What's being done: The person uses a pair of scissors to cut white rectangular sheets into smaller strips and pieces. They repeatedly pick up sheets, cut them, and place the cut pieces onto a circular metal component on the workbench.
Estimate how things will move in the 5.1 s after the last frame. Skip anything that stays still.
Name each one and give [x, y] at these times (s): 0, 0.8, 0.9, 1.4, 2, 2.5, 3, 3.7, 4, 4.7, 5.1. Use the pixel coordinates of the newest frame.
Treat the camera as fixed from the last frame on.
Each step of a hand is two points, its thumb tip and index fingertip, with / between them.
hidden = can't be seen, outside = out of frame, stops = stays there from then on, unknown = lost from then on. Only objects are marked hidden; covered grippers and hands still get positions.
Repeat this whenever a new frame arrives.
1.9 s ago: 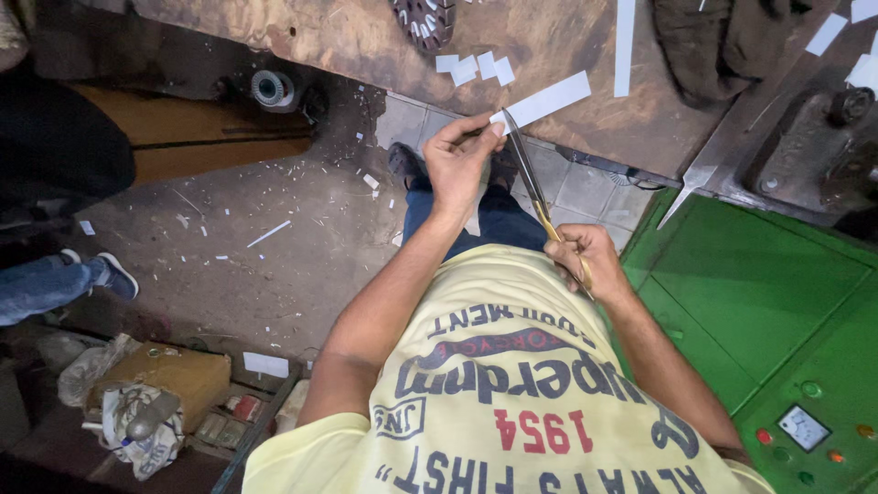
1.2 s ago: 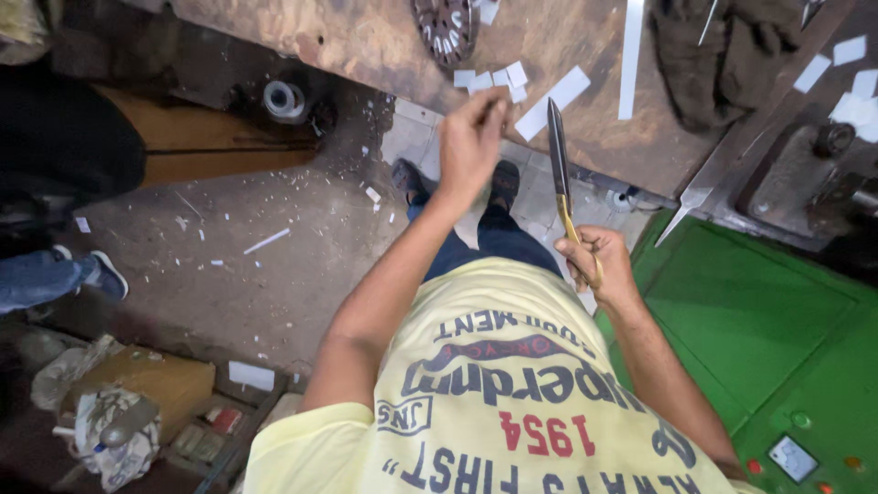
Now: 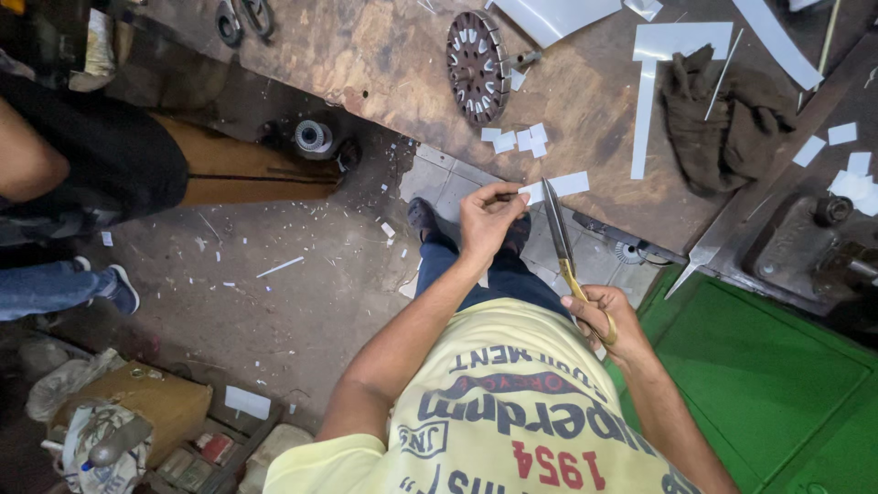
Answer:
gold-handled scissors: [565, 265] [580, 294] [578, 297] [566, 289] [549, 270] [551, 268] [558, 263] [554, 268] stops
wide white strip: [556, 188] [553, 187] [552, 187] [555, 189] [554, 186] [558, 170] [547, 181] [539, 186] [539, 186] [547, 185] [549, 186]
left hand: [525, 198]/[522, 189] [522, 200]/[518, 188] [522, 199]/[518, 188] [522, 200]/[520, 190] [521, 197]/[520, 189] [521, 191]/[520, 179] [505, 229]/[518, 217] [515, 196]/[509, 186] stops
right hand: [565, 299]/[575, 316] [594, 328]/[589, 341] [594, 333]/[588, 344] [576, 326]/[575, 336] [546, 307]/[555, 319] [544, 305]/[555, 316] [560, 298]/[568, 316] [550, 302]/[559, 318] [550, 303]/[560, 318] [559, 311]/[566, 325] [546, 306]/[559, 317]

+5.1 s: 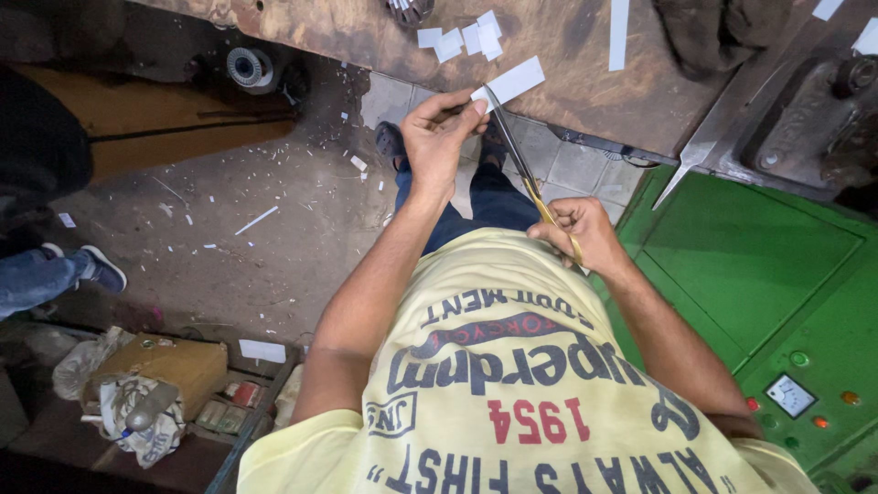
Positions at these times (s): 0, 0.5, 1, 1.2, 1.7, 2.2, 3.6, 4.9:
gold-handled scissors: [532, 188] [542, 178] [539, 183] [540, 183] [537, 186] [545, 205] [552, 171] [543, 191]
wide white strip: [508, 84] [506, 88] [506, 88] [495, 92] [497, 92] [500, 89] [523, 79] [503, 104]
left hand: [479, 107]/[473, 93] [474, 82]/[472, 63] [467, 135]/[468, 119] [478, 115]/[472, 99] [482, 110]/[475, 97] [481, 104]/[476, 92] [490, 144]/[512, 115] [492, 116]/[486, 103]
right hand: [530, 230]/[546, 239] [538, 223]/[550, 234] [542, 225]/[557, 241] [541, 224]/[556, 241] [538, 228]/[554, 244] [559, 243]/[564, 255] [558, 212]/[564, 233] [546, 230]/[559, 247]

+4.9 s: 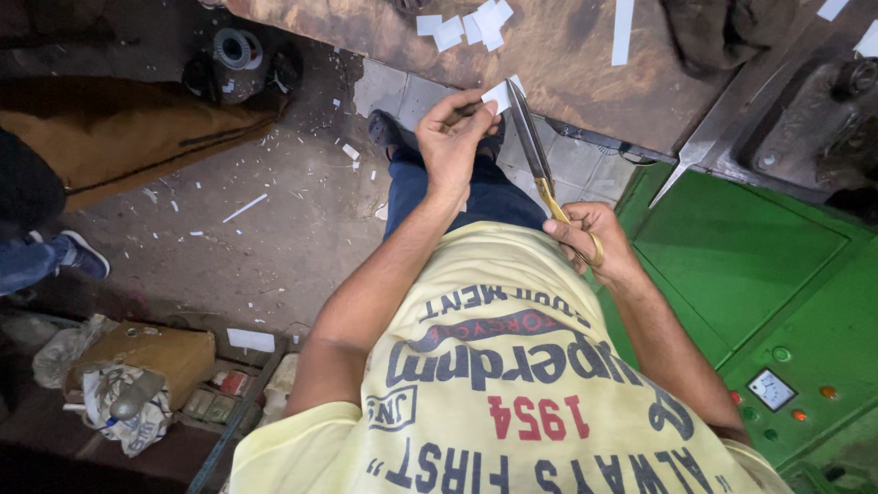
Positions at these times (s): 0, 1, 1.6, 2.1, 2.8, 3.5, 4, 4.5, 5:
gold-handled scissors: [543, 184] [538, 178] [566, 162] [547, 190] [549, 189] [547, 194] [552, 206] [541, 191] [548, 194]
wide white strip: [502, 95] [505, 81] [519, 63] [498, 96] [501, 95] [490, 93] [495, 86] [503, 91] [500, 95]
left hand: [491, 107]/[485, 93] [491, 95]/[486, 81] [502, 106]/[514, 83] [466, 151]/[479, 140] [497, 108]/[487, 88] [489, 103]/[480, 89] [488, 97]/[482, 83] [496, 101]/[492, 86] [497, 97]/[493, 82]
right hand: [547, 224]/[560, 242] [537, 224]/[556, 234] [564, 209]/[572, 228] [554, 230]/[567, 248] [554, 232]/[565, 246] [553, 235]/[564, 251] [567, 245]/[568, 254] [546, 234]/[553, 243] [547, 232]/[557, 240]

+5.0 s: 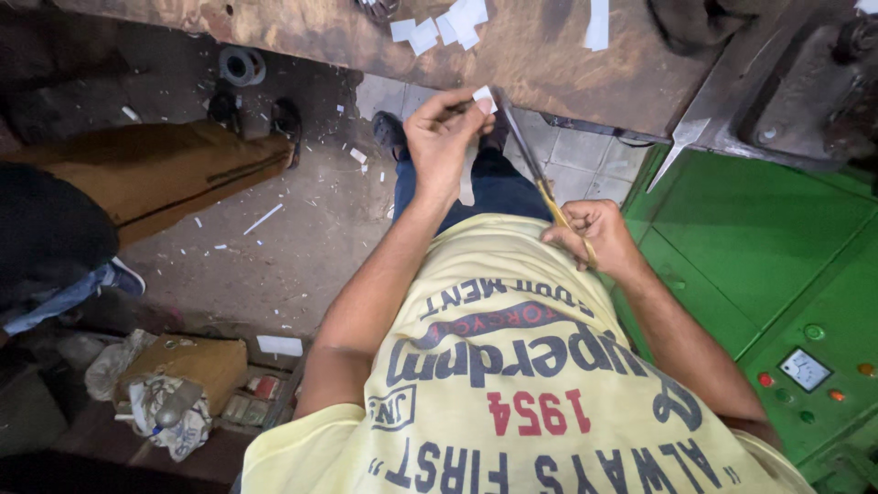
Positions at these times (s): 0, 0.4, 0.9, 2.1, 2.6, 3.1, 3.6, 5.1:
gold-handled scissors: [545, 192] [612, 46] [704, 3] stops
wide white strip: [484, 100] [464, 54] [471, 71] [484, 19] [481, 7] [457, 23] [455, 21] [481, 12]
long narrow white strip: [599, 23] [599, 23] [599, 23] [599, 23] [599, 23] [599, 23] [599, 23] outside
left hand: [481, 103]/[476, 88] [456, 58]/[456, 43] [467, 68]/[469, 58] [475, 26]/[478, 8] [473, 15]/outside [450, 25]/[451, 6] [451, 25]/[451, 5] [476, 16]/outside
right hand: [544, 231]/[556, 238] [598, 122]/[625, 104] [587, 274]/[588, 235] outside outside outside outside outside

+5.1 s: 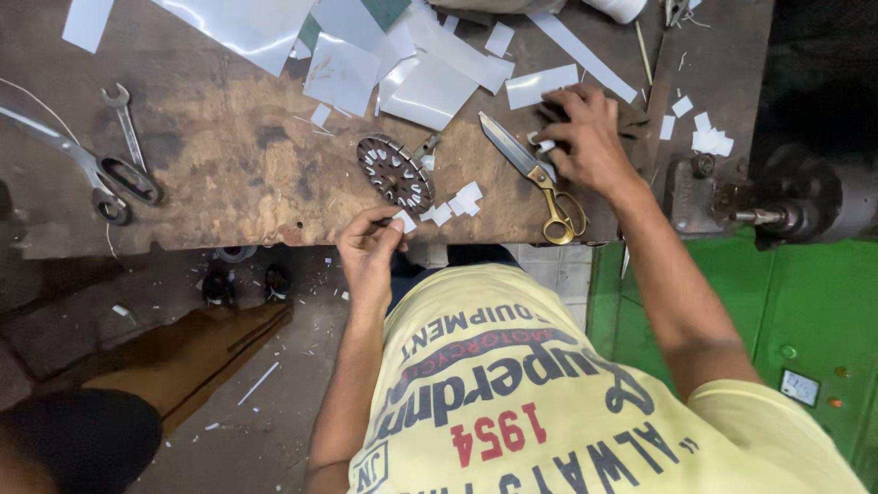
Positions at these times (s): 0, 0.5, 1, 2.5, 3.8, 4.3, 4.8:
wide white strip: [403, 221] [496, 222] [467, 221] [463, 247] [419, 222] [426, 226] [437, 219]
long narrow white strip: [545, 145] [577, 155] [505, 228] [525, 240] [752, 307] hidden hidden
left hand: [401, 224]/[400, 213] [485, 229]/[485, 204] [452, 233]/[456, 219] [452, 251]/[447, 237] [411, 231]/[403, 222] [419, 238]/[410, 230] [431, 228]/[424, 221]
right hand: [554, 150]/[540, 130] [569, 161]/[625, 86] [527, 251]/[525, 179] [547, 241]/[544, 206] [685, 314]/[648, 311] [746, 360]/[677, 339] [759, 346]/[696, 341]

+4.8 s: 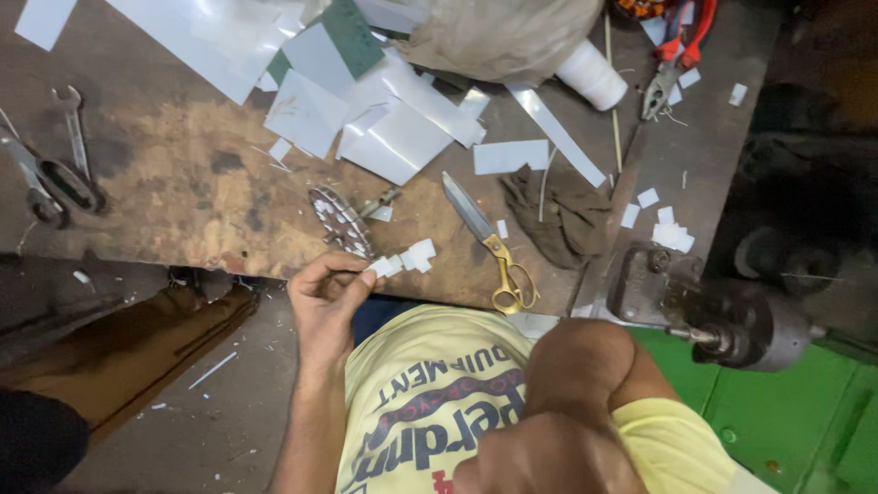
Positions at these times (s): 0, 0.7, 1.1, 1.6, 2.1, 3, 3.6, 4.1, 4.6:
wide white strip: [380, 268] [299, 229] [285, 224] [299, 223] [297, 226] [306, 223] stops
left hand: [371, 275]/[366, 267] [288, 237]/[284, 226] [274, 231]/[271, 222] [285, 229]/[285, 220] [287, 232]/[284, 224] [294, 228]/[293, 220] stops
right hand: outside/[586, 485] outside outside outside outside outside outside outside outside

